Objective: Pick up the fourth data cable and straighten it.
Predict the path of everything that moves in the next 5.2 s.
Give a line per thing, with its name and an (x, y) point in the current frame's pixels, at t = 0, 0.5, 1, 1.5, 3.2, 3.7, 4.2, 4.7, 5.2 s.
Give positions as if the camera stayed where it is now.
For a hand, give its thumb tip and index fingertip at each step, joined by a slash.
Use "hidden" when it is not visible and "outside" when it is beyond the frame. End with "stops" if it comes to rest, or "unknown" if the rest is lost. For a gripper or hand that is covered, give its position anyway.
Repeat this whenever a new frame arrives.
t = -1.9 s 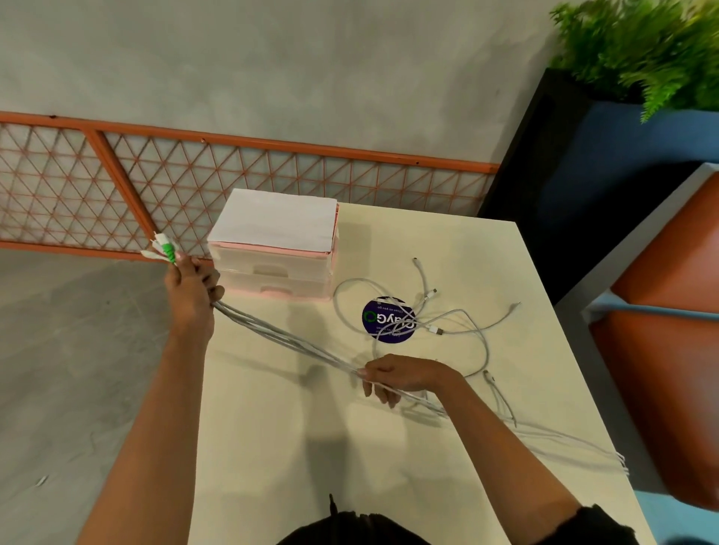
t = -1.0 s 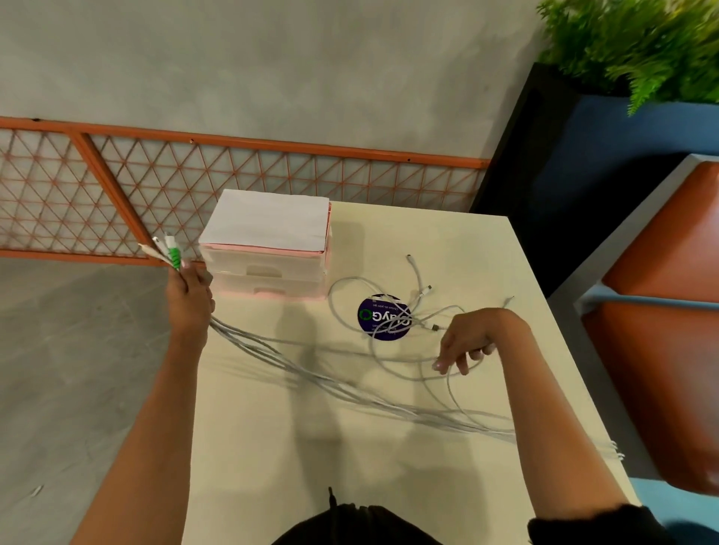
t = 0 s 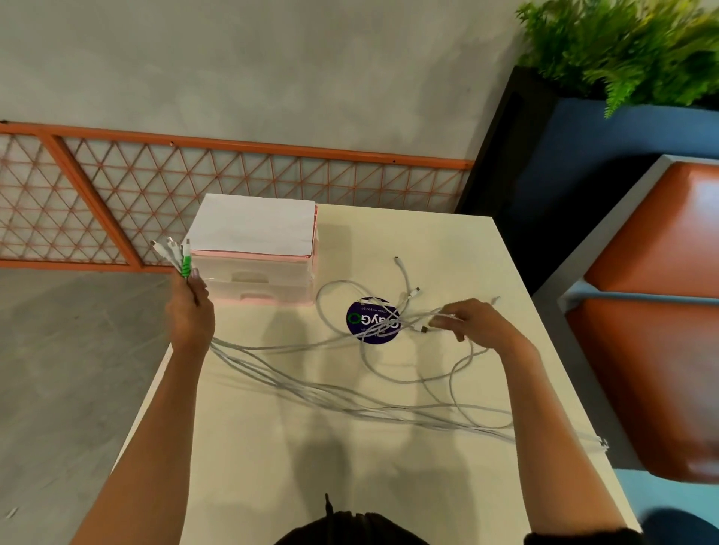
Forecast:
bundle of white data cables: (359, 407) (357, 405) (343, 395) (353, 401) (387, 395) (385, 394) (382, 394) (373, 393) (386, 390)
left hand: (191, 275)/(204, 283) (192, 257)/(204, 271) (184, 235)/(199, 250) (234, 267)/(266, 279) (254, 311)/(260, 313) unknown
right hand: (435, 318)/(435, 327) (431, 396)/(434, 395) (277, 367)/(284, 353) (287, 336)/(295, 355) (557, 316)/(566, 299) unknown

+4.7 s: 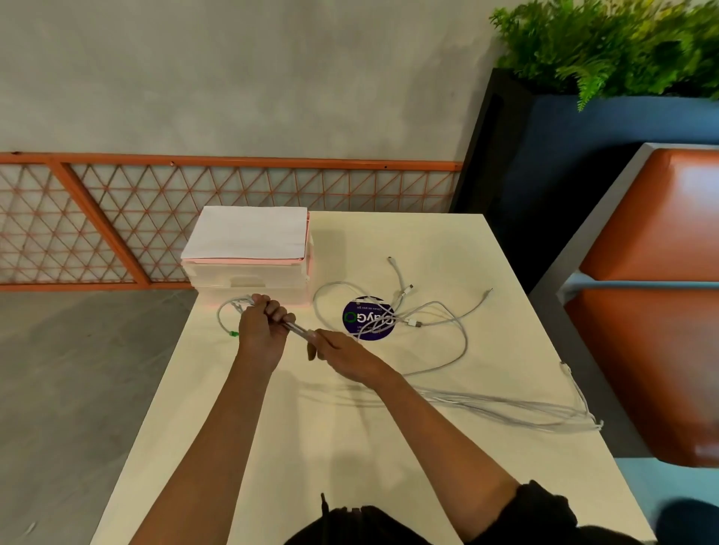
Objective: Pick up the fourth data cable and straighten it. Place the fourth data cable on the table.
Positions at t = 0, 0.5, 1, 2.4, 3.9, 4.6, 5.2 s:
bundle of white data cables: (365, 382) (377, 378) (379, 377) (355, 395) (355, 401) (356, 404) (361, 396)
white data cable: (418, 373) (418, 373) (418, 373) (396, 368) (397, 379) (380, 387) (377, 381)
left hand: (264, 295)/(267, 302) (199, 301)/(230, 293) (176, 299)/(185, 297) (210, 268)/(230, 282) (239, 263)/(255, 278) (250, 259)/(271, 271) (236, 250)/(248, 263)
right hand: (308, 329)/(310, 359) (317, 328)/(326, 354) (340, 336)/(350, 355) (385, 310)/(384, 314) (412, 248)/(401, 264) (308, 326)/(306, 330) (297, 333)/(307, 343)

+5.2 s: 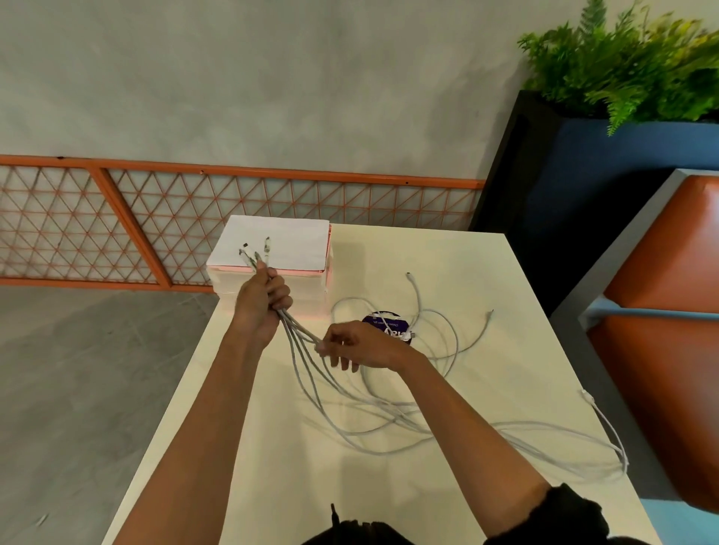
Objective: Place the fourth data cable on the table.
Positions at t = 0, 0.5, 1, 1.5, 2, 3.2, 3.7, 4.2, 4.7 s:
white data cable: (399, 402) (428, 400) (453, 384) (436, 393) (425, 404) (404, 399) (402, 388) (400, 377) (388, 401)
left hand: (262, 260)/(273, 274) (187, 279)/(201, 291) (173, 288)/(191, 298) (203, 275)/(219, 288) (201, 289)/(216, 301) (198, 286)/(217, 297) (190, 289)/(209, 301) (183, 300)/(204, 309) (206, 283)/(222, 296)
right hand: (316, 346)/(325, 356) (431, 340)/(443, 348) (440, 341)/(450, 349) (418, 386)/(419, 391) (431, 396)/(440, 383) (481, 383)/(482, 369) (492, 388)/(497, 381) unknown

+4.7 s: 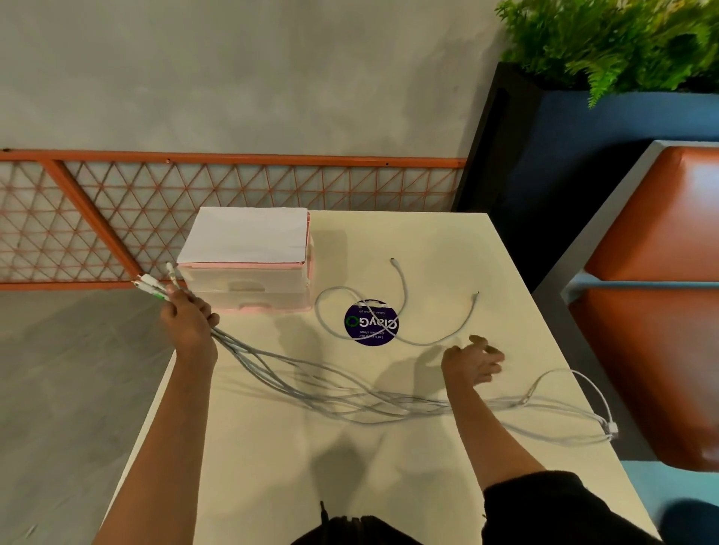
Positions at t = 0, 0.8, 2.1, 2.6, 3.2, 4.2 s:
white data cable: (322, 293) (320, 293) (326, 340) (337, 348) (364, 344) (406, 397)
left hand: (173, 285)/(192, 298) (187, 275)/(202, 291) (229, 257)/(246, 265) (224, 249)/(241, 265) (162, 266)/(179, 278) (187, 251)/(200, 262)
right hand: (462, 353)/(477, 345) (437, 337)/(452, 338) (295, 324)/(289, 324) (290, 340)/(301, 364) (360, 342)/(374, 365) (254, 364)/(264, 349)

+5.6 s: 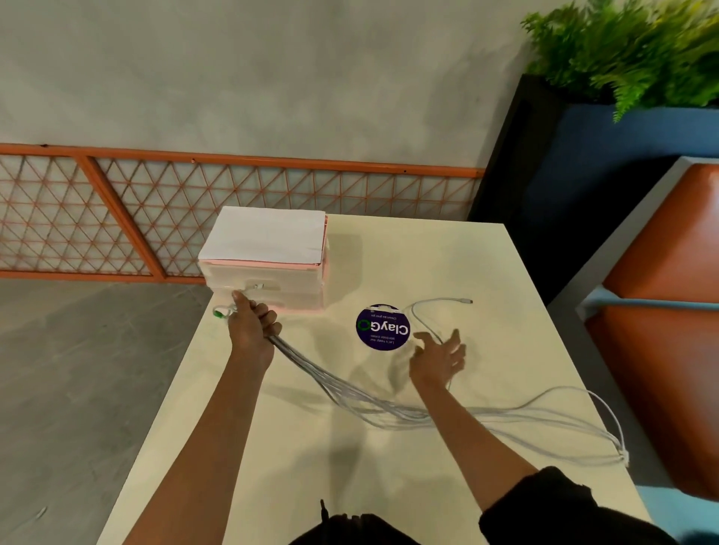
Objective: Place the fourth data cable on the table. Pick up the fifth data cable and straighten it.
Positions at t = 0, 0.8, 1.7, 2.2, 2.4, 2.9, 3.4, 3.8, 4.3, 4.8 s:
bundle of white data cables: (388, 411) (393, 401) (391, 404) (396, 404) (393, 396) (392, 383) (397, 381) (391, 396) (384, 396) (383, 400)
white data cable: (416, 405) (429, 356) (440, 351) hidden hidden hidden hidden hidden hidden hidden
left hand: (236, 290)/(252, 307) (235, 281)/(253, 297) (240, 278)/(257, 297) (247, 273)/(264, 290) (246, 267)/(262, 284) (239, 268)/(254, 287) (227, 267)/(248, 288) (256, 268)/(273, 292) (260, 255)/(278, 272) (205, 240)/(231, 261)
right hand: (422, 353)/(416, 340) (567, 337)/(578, 330) (580, 327)/(607, 317) (421, 314)/(422, 310) (313, 354)/(318, 366) (376, 376)/(391, 387) (445, 395)/(449, 398) (397, 403)/(417, 362) (314, 317)/(325, 337) (323, 326)/(332, 346)

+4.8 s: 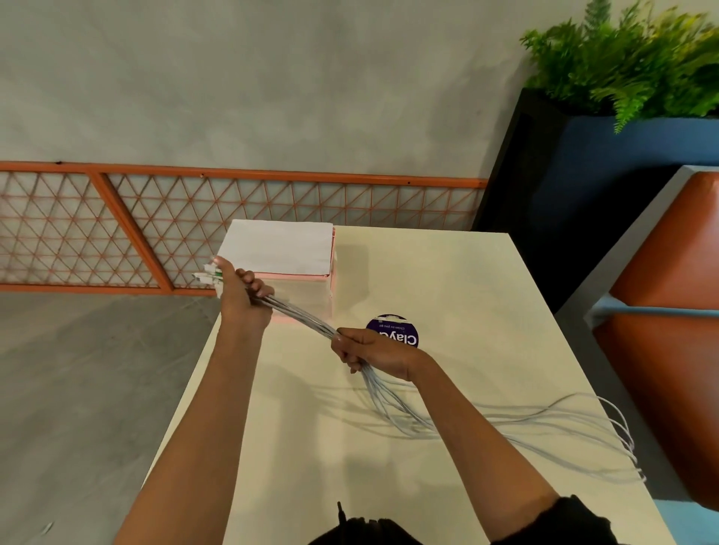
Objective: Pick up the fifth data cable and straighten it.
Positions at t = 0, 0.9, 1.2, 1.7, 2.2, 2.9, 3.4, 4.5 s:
bundle of white data cables: (393, 410) (378, 424) (385, 424) (393, 424) (386, 398) (368, 370) (356, 365) (368, 397)
left hand: (216, 253)/(242, 273) (254, 232)/(269, 259) (265, 236)/(280, 258) (275, 257)/(303, 260) (240, 245)/(255, 258) (180, 248)/(181, 263) (140, 261)/(136, 270) (414, 383)/(394, 335)
right hand: (332, 336)/(342, 356) (290, 288)/(308, 316) (303, 298)/(316, 331) (315, 280)/(330, 310) (307, 327)/(321, 349) (350, 373)/(380, 392) (454, 390)/(461, 401) (420, 366)/(423, 364)

